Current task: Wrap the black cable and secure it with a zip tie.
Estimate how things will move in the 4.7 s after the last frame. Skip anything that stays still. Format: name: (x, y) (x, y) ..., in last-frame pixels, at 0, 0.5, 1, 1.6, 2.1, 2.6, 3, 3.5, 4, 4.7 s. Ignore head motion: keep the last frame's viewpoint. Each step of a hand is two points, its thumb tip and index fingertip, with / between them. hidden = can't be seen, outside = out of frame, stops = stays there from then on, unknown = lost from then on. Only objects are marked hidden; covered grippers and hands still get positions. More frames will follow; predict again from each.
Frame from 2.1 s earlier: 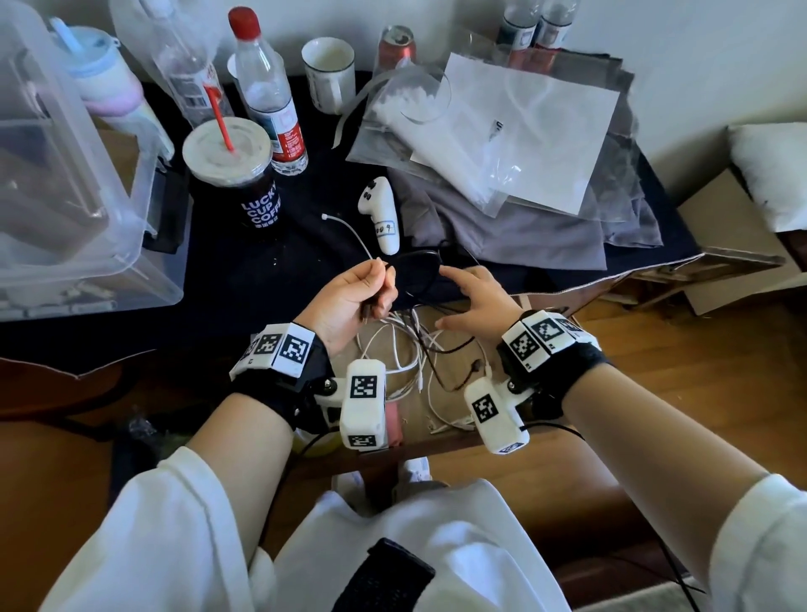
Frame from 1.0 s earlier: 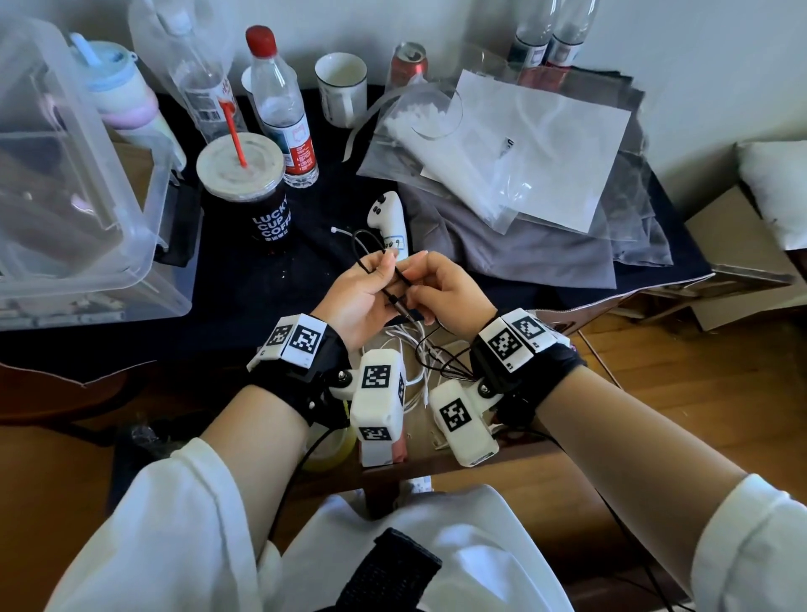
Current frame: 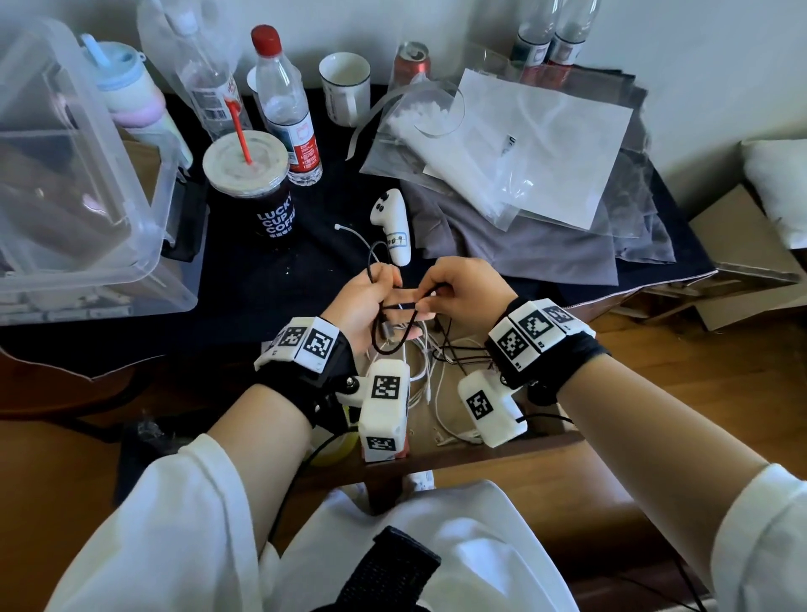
black cable: (388, 309) (401, 311) (371, 279) (377, 266) (376, 273) (337, 283) (370, 306) (387, 300) (369, 292) (371, 279)
left hand: (389, 267)/(401, 283) (409, 279)/(426, 312) (383, 252)/(400, 268) (370, 238)/(400, 253) (380, 245)/(396, 270) (338, 229)/(349, 258) (376, 263)/(382, 281) (405, 271)/(406, 304) (391, 256)/(390, 293) (365, 239)/(389, 280)
right hand: (420, 300)/(416, 295) (406, 307)/(418, 282) (431, 283)/(433, 298) (396, 281)/(424, 325) (381, 289)/(415, 331) (416, 335)/(435, 343) (410, 308)/(415, 302) (399, 304)/(411, 286) (431, 287)/(441, 277) (415, 259)/(416, 258)

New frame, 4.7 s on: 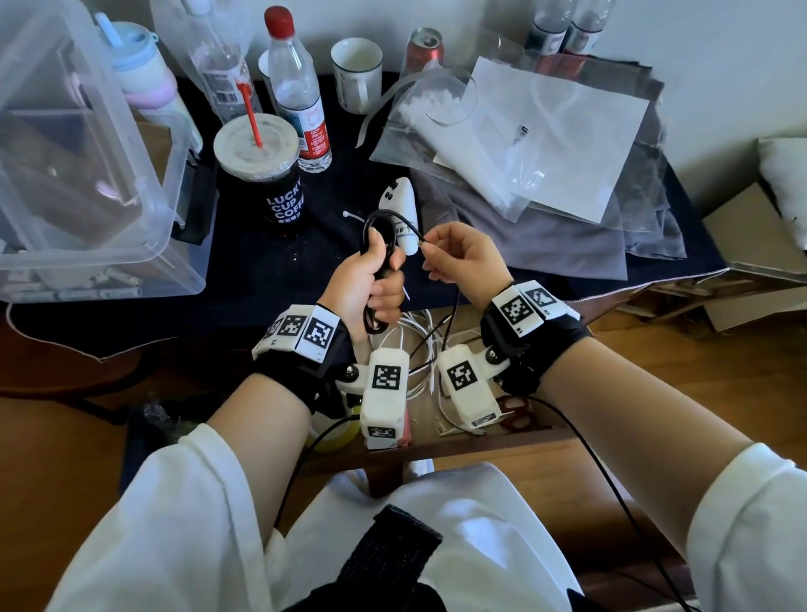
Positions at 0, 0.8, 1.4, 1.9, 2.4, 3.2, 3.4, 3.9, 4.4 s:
black cable: (380, 265) (382, 258) (380, 254) (366, 256) (375, 272) (393, 280) (391, 275) (401, 286) (380, 256)
left hand: (375, 224)/(397, 265) (389, 226)/(399, 254) (385, 225)/(397, 251) (369, 214)/(380, 242) (381, 233)/(381, 261) (407, 238)/(407, 292) (373, 228)/(418, 275) (404, 235)/(437, 296) (372, 213)/(402, 254)
right hand: (423, 246)/(425, 245) (417, 256)/(423, 262) (404, 265)/(408, 284) (402, 316)/(407, 325) (411, 316)/(417, 305) (392, 290)/(416, 264) (426, 251)/(442, 263) (417, 250)/(437, 240) (460, 244)/(461, 244)

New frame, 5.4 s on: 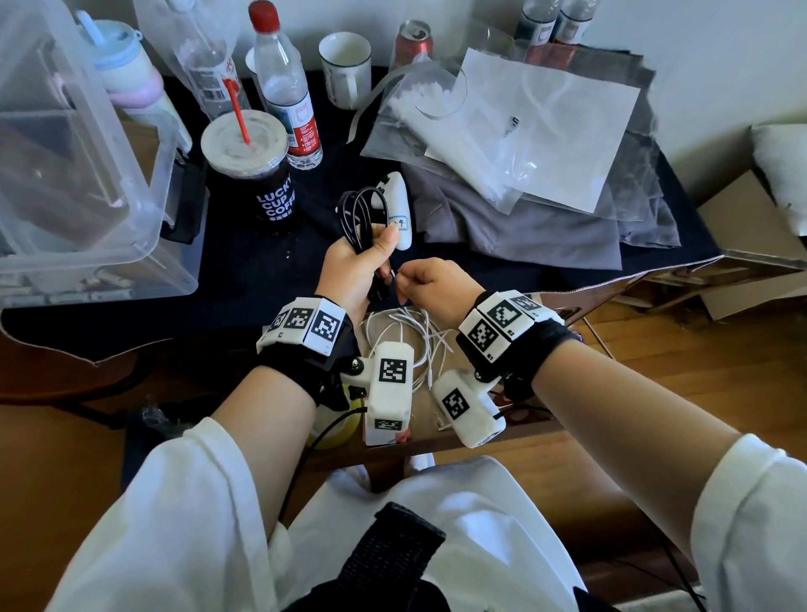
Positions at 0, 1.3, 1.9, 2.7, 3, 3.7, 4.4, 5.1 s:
black cable: (369, 246) (339, 245) (384, 278) (380, 281) (392, 291) (372, 260) (370, 258) (352, 255)
left hand: (392, 229)/(397, 239) (350, 213)/(353, 227) (404, 266)/(416, 270) (405, 263)/(403, 280) (424, 278)/(425, 303) (397, 231)/(399, 261) (384, 228)/(399, 255) (352, 210)/(365, 241)
right hand: (396, 275)/(402, 301) (399, 317)/(417, 319) (404, 327)/(425, 286) (425, 259)/(441, 248) (414, 242)/(430, 234) (407, 250)/(410, 276) (393, 256)/(404, 292) (385, 299)/(418, 339)

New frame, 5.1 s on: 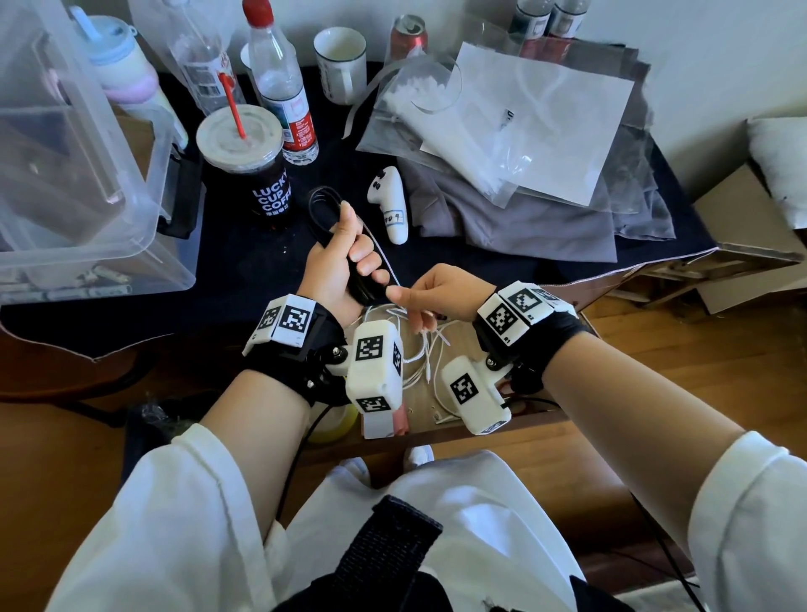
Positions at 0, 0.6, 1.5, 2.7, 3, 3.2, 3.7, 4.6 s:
black cable: (347, 247) (375, 274) (385, 271) (300, 276) (295, 264) (292, 243) (331, 229) (349, 247)
white zip tie: (378, 244) (378, 244) (378, 244) (378, 244) (301, 165) (267, 135) (270, 98) hidden
left hand: (347, 202)/(360, 233) (400, 246)/(399, 267) (391, 232)/(421, 260) (321, 277)/(316, 279) (318, 267)/(310, 267) (328, 246)/(312, 250) (371, 235)/(353, 237) (372, 239)/(383, 256)
right hand: (381, 290)/(413, 330) (410, 312)/(418, 290) (394, 246)/(382, 269) (359, 278)/(373, 260) (371, 264)/(379, 257) (377, 263)/(376, 259) (374, 255)/(380, 267) (391, 267)/(394, 262)

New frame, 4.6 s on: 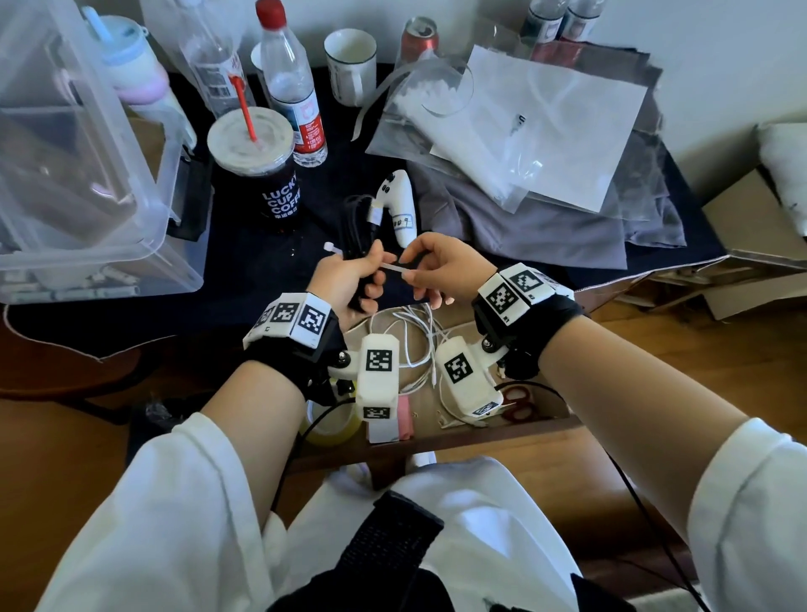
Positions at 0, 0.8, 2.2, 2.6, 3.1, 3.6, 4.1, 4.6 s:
black cable: (359, 252) (353, 259) (379, 255) (382, 256) (371, 252) (372, 249) (391, 267) (385, 262)
white zip tie: (391, 266) (392, 266) (367, 254) (368, 252) (364, 246) (364, 246) (393, 223) (399, 216)
left hand: (382, 244)/(393, 261) (373, 247)/(383, 267) (385, 286)/(397, 282) (393, 283)/(398, 281) (398, 260)/(403, 272) (391, 259)/(392, 261) (410, 279)/(405, 285) (401, 271)/(407, 274)
right hand: (401, 272)/(404, 267) (398, 235)/(412, 265) (376, 258)/(411, 273) (375, 251)/(407, 277) (375, 248)/(396, 267) (380, 247)/(399, 265) (370, 251)/(379, 244) (366, 245)/(373, 248)

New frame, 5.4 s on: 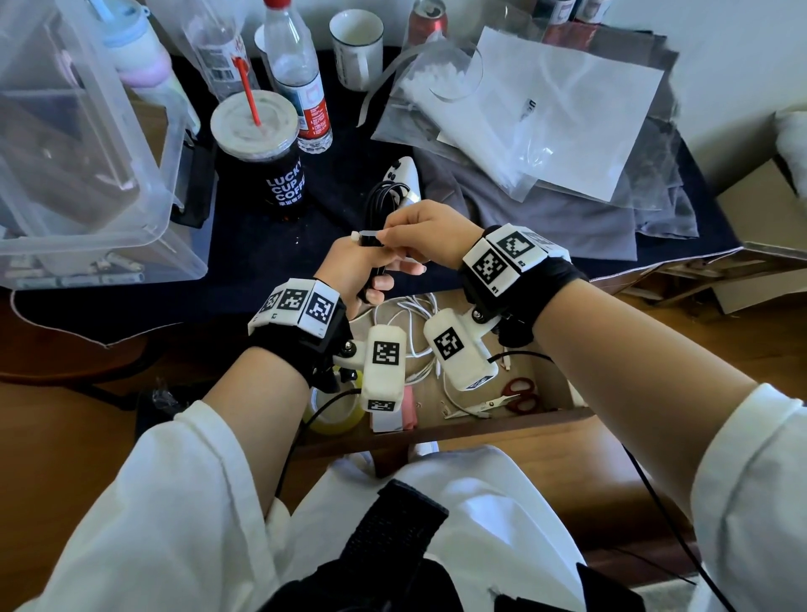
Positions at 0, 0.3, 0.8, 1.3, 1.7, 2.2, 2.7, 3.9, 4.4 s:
black cable: (378, 236) (380, 237) (392, 259) (406, 283) (397, 283) (354, 267) (393, 256) (400, 247) (387, 241)
white zip tie: (367, 233) (366, 237) (363, 239) (402, 274) (392, 273) (379, 274) (390, 271) (400, 245) (415, 242)
left hand: (397, 255)/(404, 253) (398, 259)/(406, 260) (405, 273)/(413, 276) (401, 308)/(422, 289) (396, 309)/(414, 306) (362, 297)/(368, 286) (381, 295)/(396, 285) (422, 232)/(415, 260) (421, 227)/(417, 248)
right hand: (380, 236)/(400, 252) (378, 241)/(400, 255) (362, 237)/(387, 234) (378, 259)/(379, 252) (379, 239)/(387, 236) (395, 255)/(406, 265) (403, 276)/(409, 289) (414, 250)/(440, 262) (414, 244)/(437, 257)

